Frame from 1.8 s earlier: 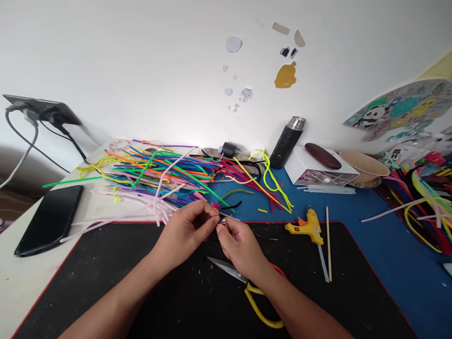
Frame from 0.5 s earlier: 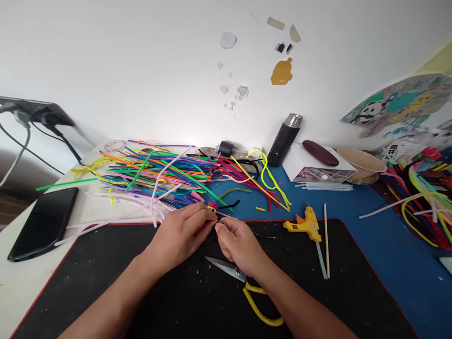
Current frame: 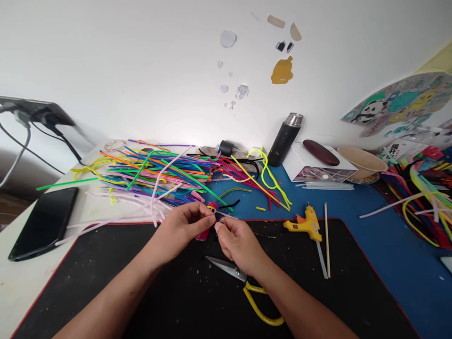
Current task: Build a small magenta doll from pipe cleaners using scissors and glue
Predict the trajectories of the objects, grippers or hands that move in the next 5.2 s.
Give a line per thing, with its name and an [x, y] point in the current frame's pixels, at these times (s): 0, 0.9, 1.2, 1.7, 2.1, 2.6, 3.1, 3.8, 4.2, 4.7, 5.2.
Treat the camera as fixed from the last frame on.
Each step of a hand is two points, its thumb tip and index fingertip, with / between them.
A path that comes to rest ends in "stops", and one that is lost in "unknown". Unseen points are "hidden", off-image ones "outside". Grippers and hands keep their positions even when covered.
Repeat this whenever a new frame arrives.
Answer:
pink lighter: [220, 221] [221, 219] [228, 218] [237, 214] [237, 213] [232, 220] [229, 223] stops
left hand: [220, 217]/[211, 221] [220, 216]/[211, 222] [216, 216]/[212, 221] [216, 214]/[209, 218] [215, 219]/[212, 223] [214, 226]/[216, 230] [216, 227]/[217, 231] [200, 243]/[196, 249] [197, 234]/[193, 239] [216, 242]/[215, 250] [219, 245]/[220, 251]
right hand: [209, 224]/[223, 236] [211, 223]/[223, 235] [216, 219]/[230, 232] [229, 210]/[238, 226] [225, 212]/[228, 219] [223, 222]/[222, 224] [222, 228]/[221, 230] stops

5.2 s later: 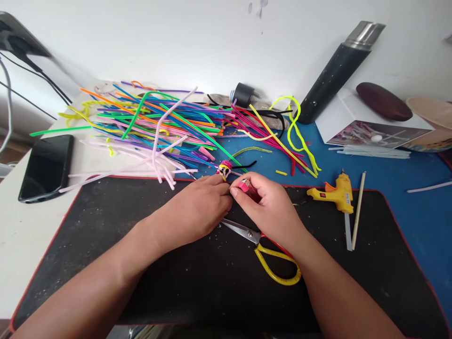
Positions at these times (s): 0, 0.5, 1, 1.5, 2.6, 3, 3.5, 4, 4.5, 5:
pink lighter: [246, 187] [245, 187] [241, 191] [239, 192] [236, 196] [237, 194] [244, 187] [244, 187] [246, 185] [243, 188]
left hand: [230, 208]/[231, 214] [186, 184]/[184, 190] [197, 187]/[191, 196] [194, 185]/[182, 200] [196, 196]/[194, 198] [201, 178]/[199, 181] [221, 188]/[222, 191] [222, 191]/[225, 194] [215, 183]/[211, 190] [221, 194]/[223, 204]
right hand: [234, 188]/[232, 192] [233, 189]/[233, 194] [231, 193]/[232, 198] [231, 195]/[230, 200] [229, 200]/[227, 203] [226, 196]/[225, 201] [229, 190]/[229, 192] [230, 190]/[230, 193] stops

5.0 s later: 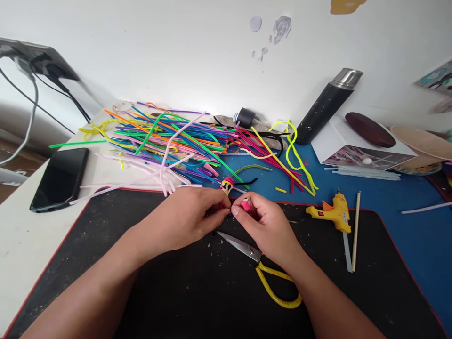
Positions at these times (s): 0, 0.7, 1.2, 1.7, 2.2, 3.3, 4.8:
pink lighter: [246, 204] [246, 205] [247, 204] [246, 205] [247, 205] [247, 206] [255, 198]
left hand: [225, 210]/[226, 219] [222, 210]/[223, 219] [230, 212]/[228, 212] [225, 212]/[226, 221] [214, 206]/[207, 216] [195, 183]/[197, 181] [237, 200]/[228, 207]
right hand: [233, 208]/[233, 212] [233, 207]/[234, 212] [234, 207]/[235, 212] [233, 208]/[234, 214] [233, 207]/[236, 214] [231, 208]/[235, 216] [239, 197]/[240, 207]

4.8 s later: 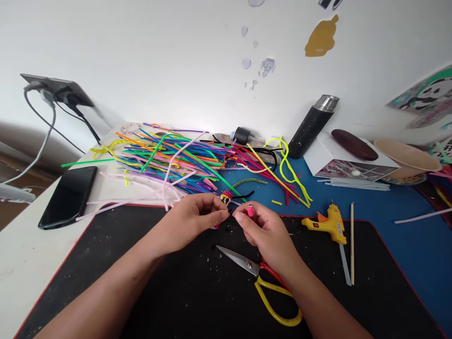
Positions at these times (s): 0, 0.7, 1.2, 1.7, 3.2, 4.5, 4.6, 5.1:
pink lighter: [250, 211] [251, 211] [250, 210] [254, 209] [244, 222] [246, 214] [247, 213] [252, 209]
left hand: [233, 213]/[225, 220] [239, 222]/[230, 226] [240, 223]/[230, 230] [240, 221]/[232, 226] [222, 217]/[224, 218] [229, 216]/[230, 222] [228, 209]/[228, 213] [234, 214]/[230, 207]
right hand: [235, 210]/[237, 220] [235, 212]/[238, 219] [235, 212]/[237, 219] [239, 210]/[240, 219] [241, 224]/[252, 233] [234, 216]/[237, 223] [235, 214]/[236, 222] [237, 211]/[238, 215]

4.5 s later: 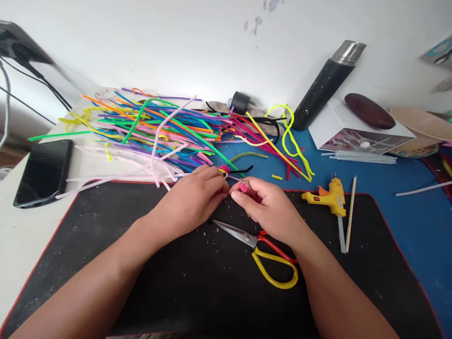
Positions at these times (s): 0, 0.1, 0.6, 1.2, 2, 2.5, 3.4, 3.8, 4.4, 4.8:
pink lighter: [244, 188] [245, 187] [251, 182] [250, 185] [250, 185] [249, 184] [238, 195] [236, 198] stops
left hand: [225, 191]/[227, 197] [224, 184]/[224, 188] [230, 188]/[226, 181] [231, 191]/[228, 183] [232, 192]/[229, 196] [228, 186]/[224, 191] [226, 180]/[222, 186] [229, 185]/[225, 190] stops
right hand: [231, 190]/[234, 198] [232, 188]/[233, 197] [234, 185]/[235, 190] [234, 188]/[236, 194] [233, 188]/[237, 193] [232, 186]/[236, 195] [225, 195]/[243, 212] [224, 201]/[241, 215] stops

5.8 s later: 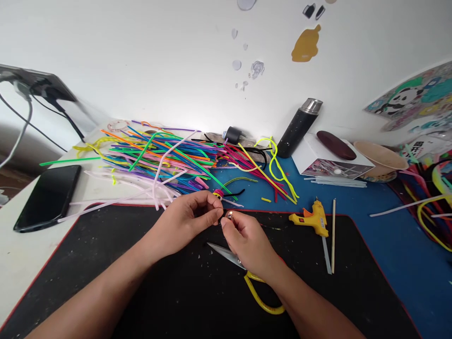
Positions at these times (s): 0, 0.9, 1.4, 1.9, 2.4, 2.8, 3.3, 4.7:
pink lighter: [230, 217] [230, 216] [229, 217] [229, 215] [234, 211] [232, 212] [229, 216] [256, 199]
left hand: [224, 211]/[220, 216] [220, 212]/[221, 215] [220, 217]/[222, 217] [230, 212]/[223, 216] [227, 206]/[218, 211] [231, 212]/[220, 215] [230, 214]/[221, 217] [225, 222]/[224, 227]
right hand: [218, 221]/[231, 235] [221, 220]/[235, 233] [220, 220]/[232, 233] [220, 220]/[223, 234] [225, 213]/[236, 230] [222, 214]/[229, 231] [218, 222]/[217, 233] [243, 195]/[256, 214]

